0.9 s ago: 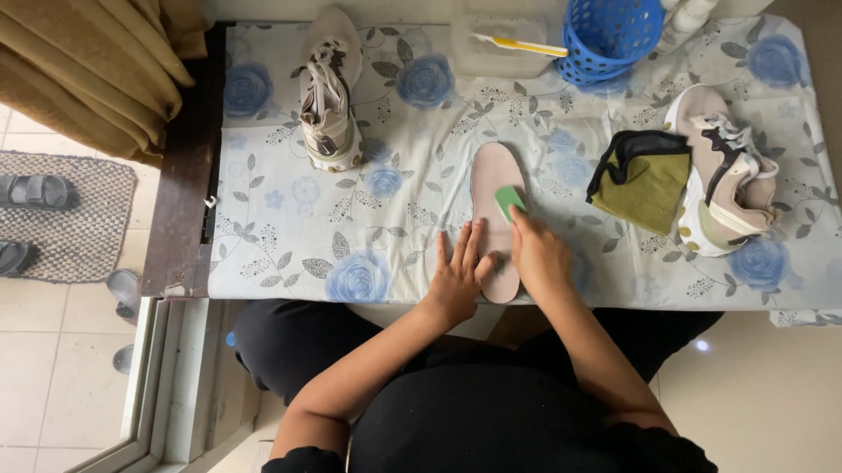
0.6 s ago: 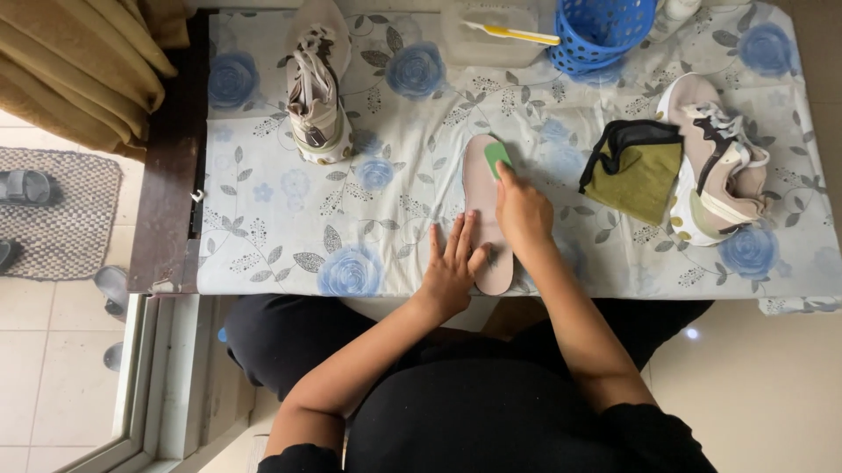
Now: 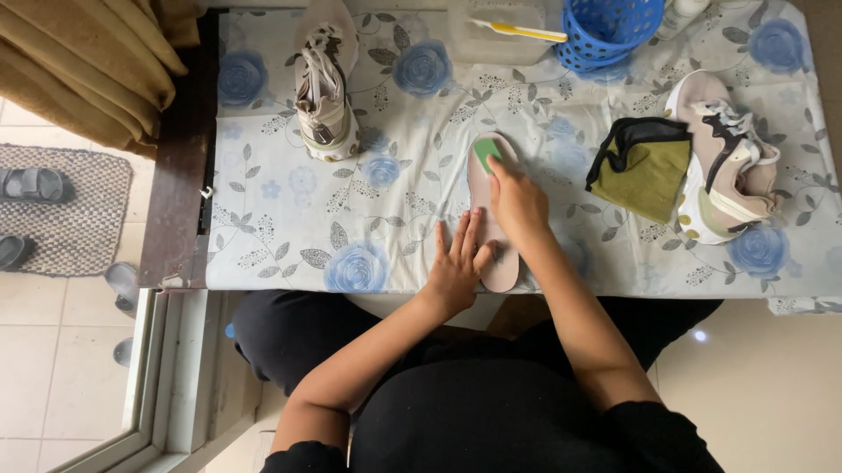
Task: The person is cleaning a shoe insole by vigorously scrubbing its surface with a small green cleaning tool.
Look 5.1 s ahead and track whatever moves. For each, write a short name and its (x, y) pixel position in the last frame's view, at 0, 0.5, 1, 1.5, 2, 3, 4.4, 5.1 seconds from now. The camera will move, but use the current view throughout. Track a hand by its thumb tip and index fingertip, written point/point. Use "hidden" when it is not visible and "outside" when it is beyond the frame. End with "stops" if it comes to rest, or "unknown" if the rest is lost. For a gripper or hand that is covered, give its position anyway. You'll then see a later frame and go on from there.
small green scrubbing brush: (488, 155) (485, 141) (490, 179) (510, 230) (507, 165) (484, 193) (499, 152) (516, 160)
left hand: (469, 293)/(488, 247) (470, 291)/(489, 247) (470, 287)/(488, 246) (469, 295)/(488, 249) (468, 292)/(488, 247) (471, 290)/(486, 247) (484, 304)/(488, 250) (490, 304)/(497, 244)
right hand: (489, 178)/(485, 158) (486, 162)/(484, 145) (491, 202)/(484, 182) (522, 254)/(512, 239) (507, 189)/(506, 170) (488, 216)/(484, 199) (503, 172)/(498, 156) (519, 180)/(514, 165)

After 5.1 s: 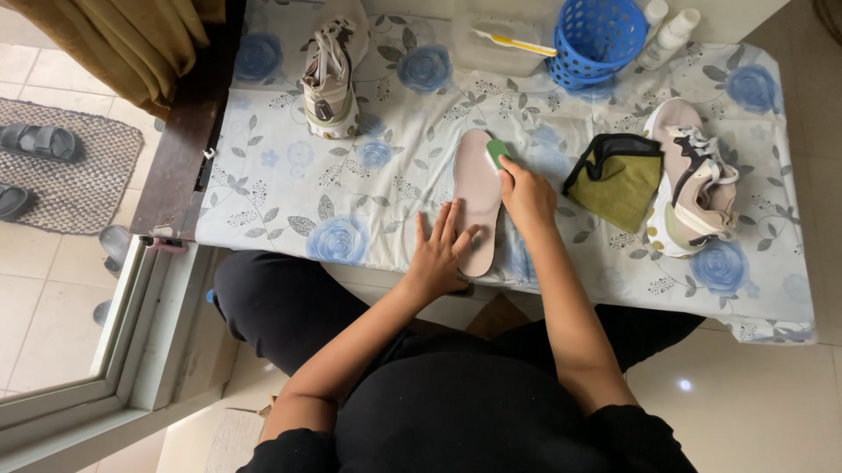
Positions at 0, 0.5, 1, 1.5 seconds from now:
small green scrubbing brush: (500, 155) (500, 176) (498, 211) (498, 217)
right hand: (502, 173)/(499, 160) (500, 197)/(500, 181) (498, 236)/(500, 217) (498, 243)/(500, 223)

